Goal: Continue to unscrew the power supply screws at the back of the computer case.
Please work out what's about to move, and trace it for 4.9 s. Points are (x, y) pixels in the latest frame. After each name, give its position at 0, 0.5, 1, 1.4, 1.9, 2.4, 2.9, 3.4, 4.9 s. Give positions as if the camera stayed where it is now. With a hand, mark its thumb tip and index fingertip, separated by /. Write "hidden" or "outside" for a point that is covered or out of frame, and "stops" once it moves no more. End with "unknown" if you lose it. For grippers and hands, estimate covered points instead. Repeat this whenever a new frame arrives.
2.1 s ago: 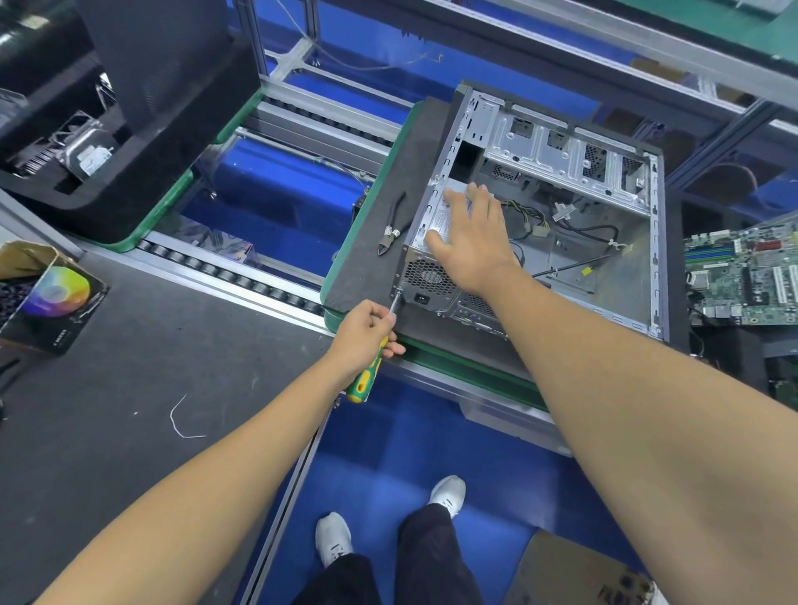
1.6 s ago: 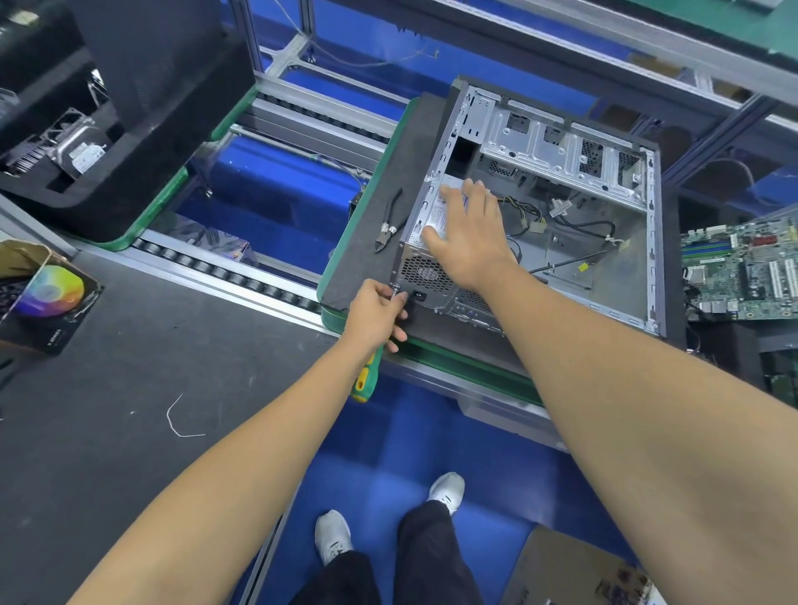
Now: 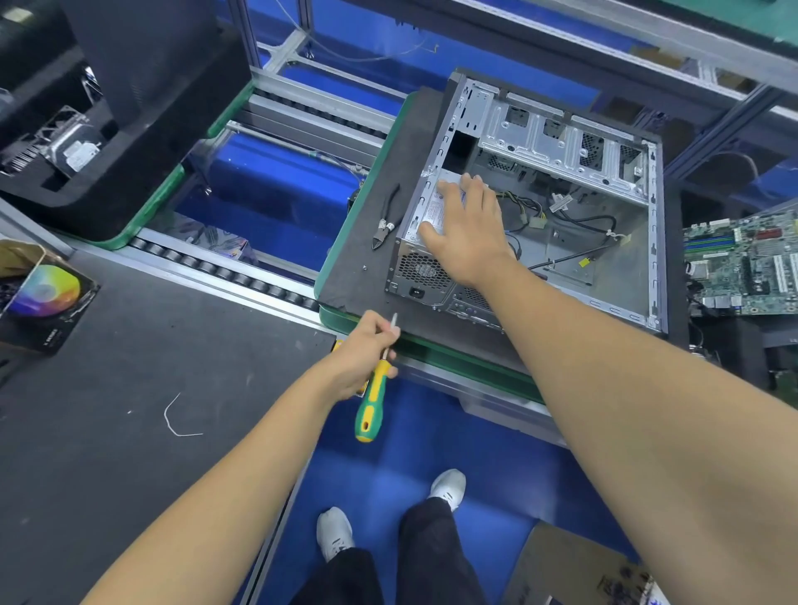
green and yellow screwdriver: (377, 387) (421, 391) (421, 358) (422, 356) (425, 365) (420, 356) stops
left hand: (397, 330)/(389, 333) (431, 354)/(421, 349) (424, 348)/(428, 348) (424, 341)/(427, 347) (425, 342)/(427, 341) (430, 357)/(428, 332) (421, 361)/(403, 363) (413, 349)/(422, 365) (417, 352)/(426, 368)
right hand: (427, 220)/(445, 186) (427, 220)/(444, 186) (426, 221)/(444, 187) (425, 220)/(444, 185) (426, 220)/(444, 187) (427, 217)/(438, 201) (432, 196)/(451, 182) (432, 192)/(452, 179) (426, 259)/(445, 174)

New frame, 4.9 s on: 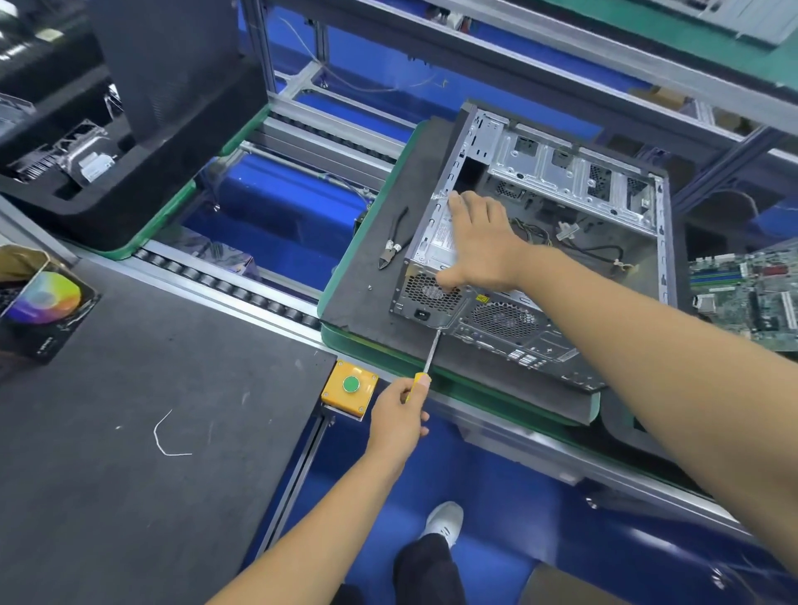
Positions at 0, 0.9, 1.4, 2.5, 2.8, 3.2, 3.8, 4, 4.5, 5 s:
green and yellow screwdriver: (423, 378) (426, 380) (424, 380) (426, 382) (423, 380) (421, 381) (430, 386) (426, 383) (412, 390) (350, 338)
left hand: (420, 376)/(429, 393) (436, 386)/(421, 389) (422, 379)/(427, 397) (419, 377)/(430, 389) (419, 378)/(423, 397) (426, 381)/(417, 397) (425, 374)/(434, 391) (440, 378)/(420, 379) (423, 384)/(417, 382) (355, 346)/(356, 307)

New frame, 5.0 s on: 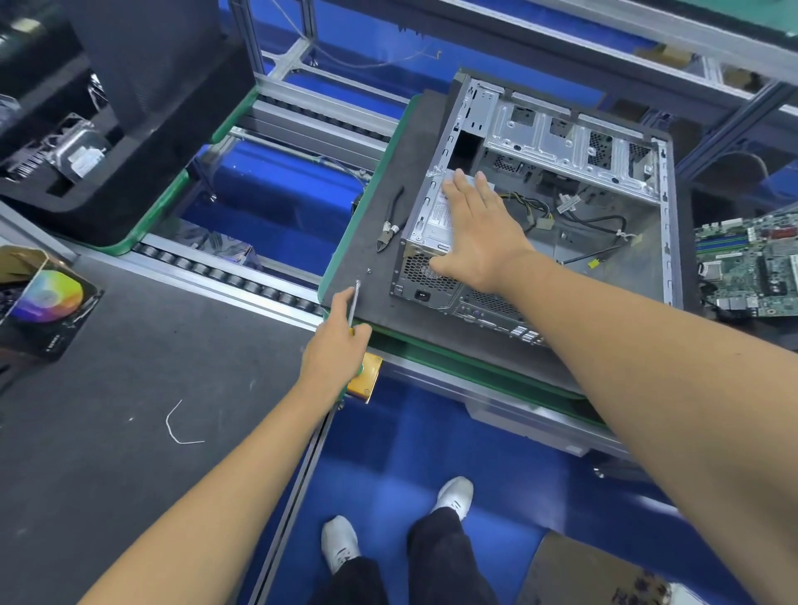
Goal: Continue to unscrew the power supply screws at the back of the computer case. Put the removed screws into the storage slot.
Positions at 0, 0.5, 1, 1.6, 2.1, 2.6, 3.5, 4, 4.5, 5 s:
green and yellow screwdriver: (350, 322) (344, 327) (338, 332) (343, 328) (340, 337) (339, 276) (416, 194) (416, 194) hidden hidden
small screws: (369, 269) (369, 269) (369, 269) (369, 269) (369, 269) (369, 269) (369, 269) (373, 278) (366, 181) (639, 186)
left hand: (357, 330)/(356, 292) (360, 304)/(367, 268) (355, 302)/(362, 275) (354, 302)/(371, 278) (356, 322)/(369, 272) (354, 250)/(350, 242) (378, 208)/(383, 195) (365, 283)/(381, 271) (365, 191)/(374, 178) (659, 181)/(645, 177)
right hand: (428, 259)/(452, 176) (427, 259)/(451, 177) (431, 261)/(452, 177) (431, 260)/(451, 178) (431, 261)/(451, 178) (430, 259)/(451, 176) (428, 260)/(448, 176) (429, 260)/(450, 177) (450, 219)/(455, 171) (621, 193)/(602, 160)

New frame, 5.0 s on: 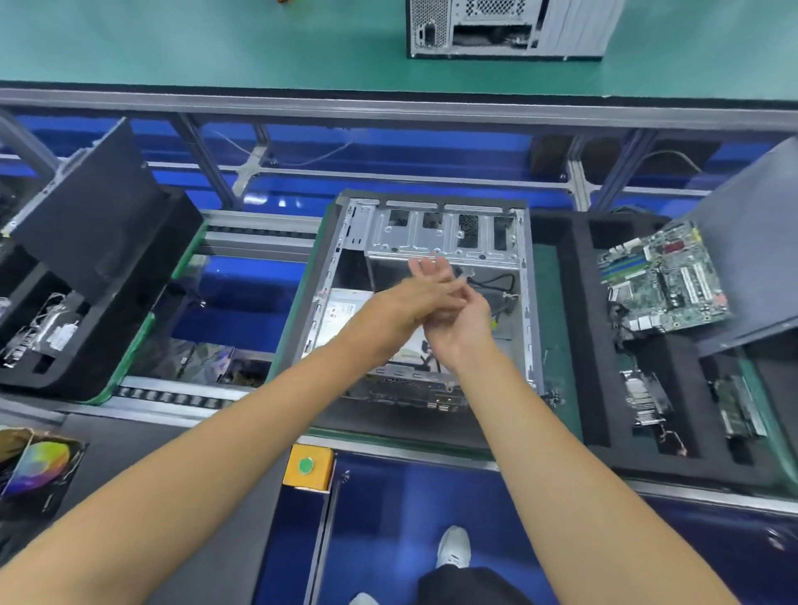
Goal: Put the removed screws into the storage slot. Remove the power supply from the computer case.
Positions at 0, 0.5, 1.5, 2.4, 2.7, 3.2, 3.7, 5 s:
grey power supply: (343, 324) (343, 324) (343, 324) (349, 331) (347, 328) (353, 316) (351, 319) (362, 310)
small screws: (456, 291) (565, 391) (552, 391) stops
left hand: (455, 294)/(462, 280) (391, 297)/(386, 303) (384, 300)/(385, 305) (395, 293)/(388, 252) (394, 291)/(386, 248) (393, 268)/(380, 227) (396, 267)/(373, 244) (401, 301)/(364, 248)
right hand: (458, 288)/(430, 271) (581, 378)/(578, 372) (573, 356)/(573, 377) (505, 280)/(545, 258) (504, 280)/(545, 257) (502, 278)/(546, 257) (501, 276)/(544, 258) (489, 276)/(543, 260)

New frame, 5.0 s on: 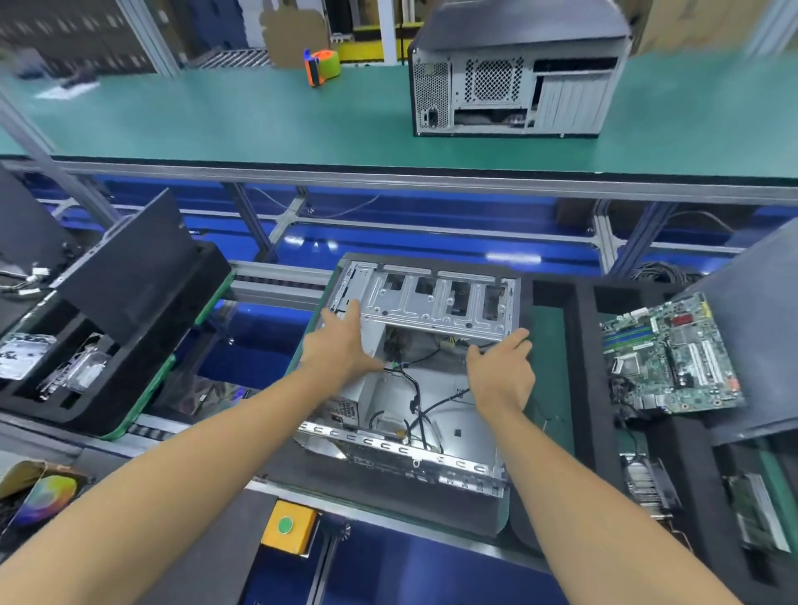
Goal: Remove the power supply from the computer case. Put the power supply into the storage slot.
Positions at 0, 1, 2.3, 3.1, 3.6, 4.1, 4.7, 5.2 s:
grey power supply: (349, 372) (350, 326) (533, 263) (577, 291) (568, 312) (568, 320) (564, 333) (564, 333)
left hand: (382, 367)/(351, 314) (327, 290)/(324, 308) (510, 240)/(477, 236) (600, 317)/(557, 295) (588, 342)/(544, 325) (589, 348)/(551, 326) (381, 267)/(379, 268) (298, 384)/(299, 378)
right hand: (474, 346)/(530, 333) (442, 365)/(449, 317) (580, 232)/(572, 244) (597, 261)/(597, 259) (589, 294)/(588, 294) (589, 304)/(596, 302) (483, 314)/(502, 288) (491, 320)/(521, 303)

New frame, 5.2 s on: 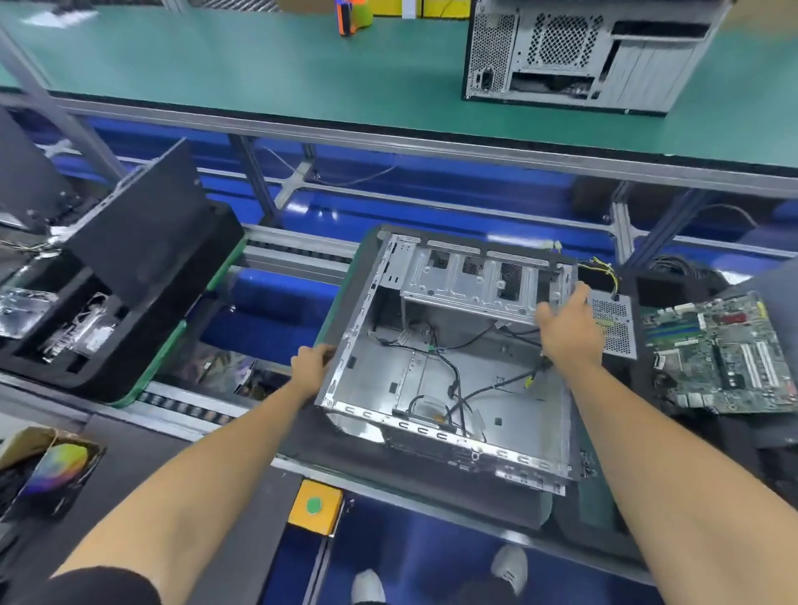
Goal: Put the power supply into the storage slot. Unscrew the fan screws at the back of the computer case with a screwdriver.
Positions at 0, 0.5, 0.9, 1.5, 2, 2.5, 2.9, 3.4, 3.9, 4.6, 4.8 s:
green and yellow screwdriver: hidden hidden (346, 344) (349, 340) (336, 259) (489, 217) (471, 253) (438, 396) (428, 404) (420, 334) (363, 315)
open metal computer case: (459, 359) (462, 360) (463, 362) (467, 357) (460, 358) (461, 355) (461, 355) (464, 355) (458, 340) (455, 290) (460, 289)
left hand: (332, 362)/(331, 355) (350, 357)/(337, 369) (333, 348)/(334, 348) (337, 354)/(339, 356) (342, 260)/(325, 248) (491, 204)/(489, 191) (484, 244)/(479, 233) (432, 451)/(439, 393) (423, 419)/(435, 393) (434, 345)/(427, 327) (397, 311)/(377, 307)
right hand: (547, 306)/(579, 290) (547, 308)/(576, 292) (548, 308)/(575, 292) (548, 307)/(572, 291) (551, 304)/(575, 294) (534, 308)/(553, 283) (526, 309)/(540, 305) (532, 313)/(564, 287) (564, 314)/(579, 284) (455, 303)/(447, 297) (435, 355)/(430, 336)

